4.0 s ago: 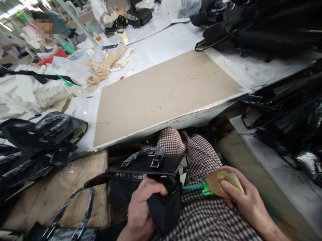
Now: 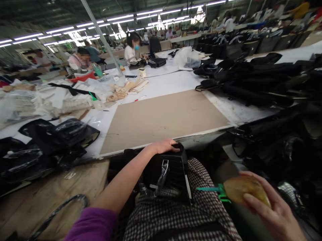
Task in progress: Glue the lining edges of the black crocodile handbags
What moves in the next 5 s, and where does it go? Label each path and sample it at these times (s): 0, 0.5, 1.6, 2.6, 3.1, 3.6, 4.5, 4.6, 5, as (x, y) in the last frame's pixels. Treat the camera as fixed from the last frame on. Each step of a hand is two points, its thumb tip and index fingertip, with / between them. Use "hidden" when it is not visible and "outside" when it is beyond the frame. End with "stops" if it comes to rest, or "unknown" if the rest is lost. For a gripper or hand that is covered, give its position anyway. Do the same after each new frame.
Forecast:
amber glue bottle with green nozzle: (244, 191) (224, 178) (229, 194) (227, 185) (232, 197) (233, 200) (225, 194) (226, 197) (230, 200)
black crocodile handbag with wrapped handles: (165, 175) (165, 177) (166, 177) (167, 178) (167, 180) (163, 198) (168, 219) stops
left hand: (180, 153)/(175, 155) (180, 153)/(177, 155) (181, 153)/(175, 154) (181, 153)/(177, 155) (180, 153)/(176, 156) (166, 177)/(169, 180) (164, 199)/(173, 204) stops
right hand: (248, 192)/(244, 174) (223, 181)/(225, 167) (227, 195)/(226, 181) (226, 190)/(227, 174) (231, 196)/(229, 182) (232, 200)/(231, 187) (225, 194)/(225, 184) (225, 195)/(225, 184) (228, 199)/(228, 188)

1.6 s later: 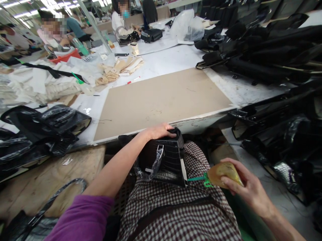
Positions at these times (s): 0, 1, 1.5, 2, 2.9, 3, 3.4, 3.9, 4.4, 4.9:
amber glue bottle with green nozzle: (223, 175) (222, 168) (226, 178) (226, 180) (220, 175) (220, 177) (223, 180) (225, 186) (229, 185) (225, 184)
black crocodile handbag with wrapped handles: (161, 161) (162, 162) (162, 163) (155, 183) (159, 203) (158, 204) (158, 204) (159, 205) (157, 204) (155, 203)
left hand: (177, 137)/(171, 138) (177, 137)/(172, 140) (175, 137)/(171, 140) (158, 162)/(162, 165) (156, 184)/(164, 188) (156, 185)/(165, 189) (155, 186)/(165, 190) (155, 192)/(165, 195) (148, 209)/(159, 207) (153, 214)/(159, 208)
right hand: (222, 177)/(222, 163) (221, 172)/(223, 157) (225, 177)/(224, 164) (225, 181)/(226, 169) (219, 175)/(220, 165) (219, 176)/(220, 166) (222, 179)/(223, 169) (223, 183)/(223, 172) (228, 183)/(227, 171) (222, 183)/(224, 170)

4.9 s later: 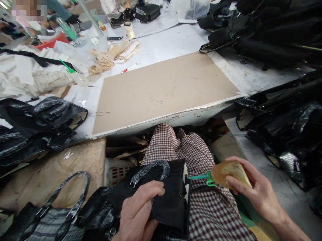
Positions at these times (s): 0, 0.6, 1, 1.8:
amber glue bottle with green nozzle: (229, 175) (235, 192) (235, 194) (230, 181)
left hand: (157, 207)/(163, 201) (157, 202)/(165, 199) (158, 202)/(165, 199) (159, 199)/(166, 197)
right hand: (227, 174)/(228, 161) (232, 188)/(228, 173) (232, 190)/(228, 175) (228, 182)/(229, 168)

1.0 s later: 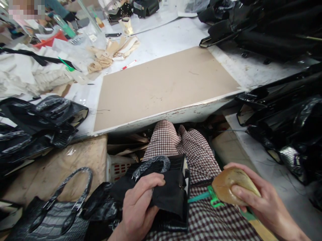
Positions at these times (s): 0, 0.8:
amber glue bottle with green nozzle: (233, 187) (229, 175)
right hand: (231, 183)/(227, 169) (227, 176)/(229, 162)

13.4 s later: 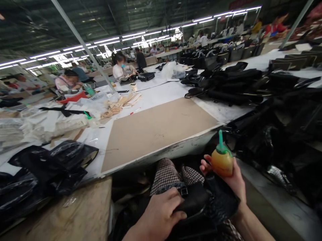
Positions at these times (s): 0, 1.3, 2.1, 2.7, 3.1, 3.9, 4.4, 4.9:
amber glue bottle with green nozzle: (222, 161) (247, 199) (225, 191) (227, 194) (233, 207) (224, 188) (229, 198) (247, 196)
black crocodile handbag with wrapped handles: (186, 208) (168, 197) (170, 196) (171, 196) (171, 195) (172, 196) (173, 197) (170, 194)
left hand: (184, 216)/(182, 212) (178, 167)/(179, 167) (179, 168)/(182, 167) (180, 168)/(182, 167) (179, 167)/(181, 167) (180, 167)/(182, 167) (181, 167)/(182, 167) (176, 163)/(177, 165)
right hand: (232, 157)/(207, 158) (247, 198)/(241, 182) (224, 195)/(221, 179) (227, 197)/(226, 182) (231, 209)/(228, 192) (224, 194)/(224, 178) (227, 201)/(225, 185) (249, 194)/(241, 181)

